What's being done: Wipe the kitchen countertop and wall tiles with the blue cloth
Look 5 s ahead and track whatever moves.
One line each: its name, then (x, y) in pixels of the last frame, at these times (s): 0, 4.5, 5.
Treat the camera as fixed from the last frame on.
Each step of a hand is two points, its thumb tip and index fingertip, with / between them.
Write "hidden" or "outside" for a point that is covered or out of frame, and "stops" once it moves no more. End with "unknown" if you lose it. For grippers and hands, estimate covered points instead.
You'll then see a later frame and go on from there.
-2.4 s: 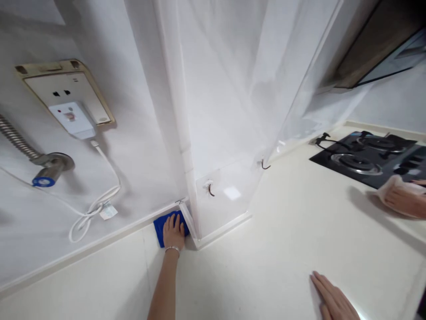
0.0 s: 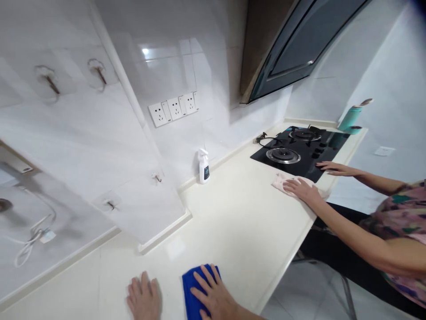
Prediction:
blue cloth: (201, 293) (195, 196) (191, 194)
right hand: (206, 318)/(190, 290) (187, 200)/(183, 196) (182, 197)/(180, 199)

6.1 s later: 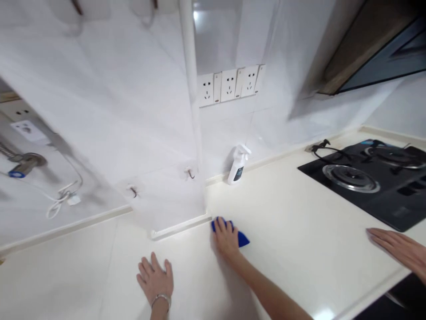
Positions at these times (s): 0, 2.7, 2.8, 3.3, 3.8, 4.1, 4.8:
blue cloth: (230, 233) (204, 248) (218, 251) (229, 248) (191, 244) (162, 268) (284, 272)
left hand: (163, 262)/(151, 256) (146, 263)/(137, 251) (146, 263)/(138, 251) (146, 264)/(139, 253) (147, 264)/(139, 253) (140, 266)/(139, 253) (145, 263)/(140, 252)
right hand: (216, 235)/(214, 222) (197, 259)/(193, 238) (212, 261)/(207, 239) (217, 249)/(222, 233) (174, 256)/(179, 236) (152, 298)/(146, 272) (265, 266)/(272, 250)

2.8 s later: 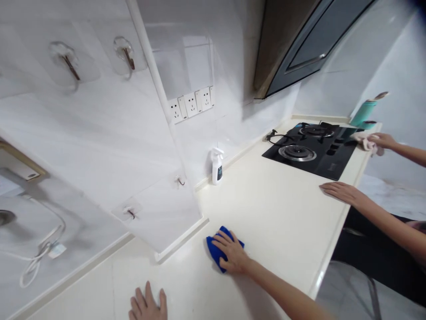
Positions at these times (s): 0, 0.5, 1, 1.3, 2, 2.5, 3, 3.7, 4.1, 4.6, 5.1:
blue cloth: (224, 248) (233, 241) (199, 252) (177, 289) (280, 243) (224, 289) (229, 299) (230, 293) (231, 282) (225, 262) (218, 235)
left hand: (158, 292)/(145, 285) (159, 293)/(147, 285) (159, 293)/(148, 285) (153, 299)/(148, 286) (157, 292)/(149, 283) (180, 302)/(178, 290) (219, 314)/(213, 292) (224, 311)/(217, 300) (200, 278)/(198, 269) (148, 289)/(136, 288) (149, 291)/(137, 290)
right hand: (222, 260)/(212, 242) (223, 248)/(223, 231) (185, 271)/(185, 249) outside/(161, 301) (265, 244)/(266, 228) (226, 278)/(220, 261) (232, 297)/(223, 274) (239, 291)/(231, 279) (251, 252)/(250, 238) (214, 282)/(212, 253) (199, 246)/(205, 227)

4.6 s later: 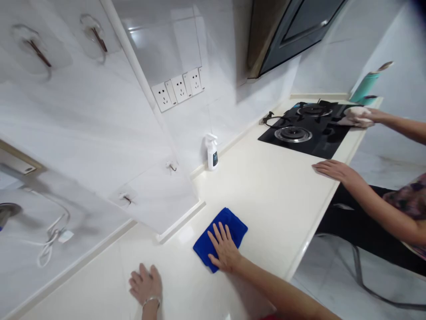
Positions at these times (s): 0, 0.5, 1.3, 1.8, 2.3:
blue cloth: (220, 239) (214, 217) (207, 222) (228, 222) (234, 307)
right hand: (211, 256)/(208, 232) (197, 227)/(202, 211) (201, 233)/(194, 222) (217, 226)/(217, 212) outside/(217, 316)

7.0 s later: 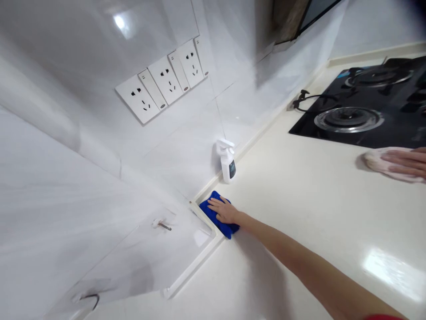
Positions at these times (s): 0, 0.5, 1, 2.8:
blue cloth: (220, 214) (240, 234) outside (155, 279)
right hand: (217, 216)/(207, 207) (242, 238)/(226, 225) outside unknown

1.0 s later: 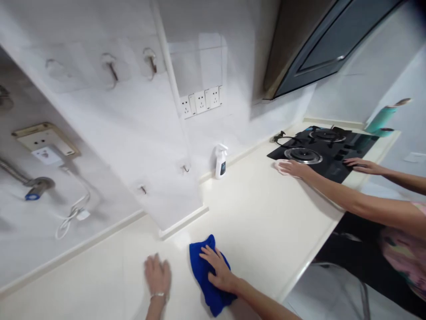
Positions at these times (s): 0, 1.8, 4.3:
blue cloth: (212, 274) (149, 232) (142, 239)
left hand: (163, 261)/(159, 255) (153, 224)/(152, 217) (150, 231)/(144, 224)

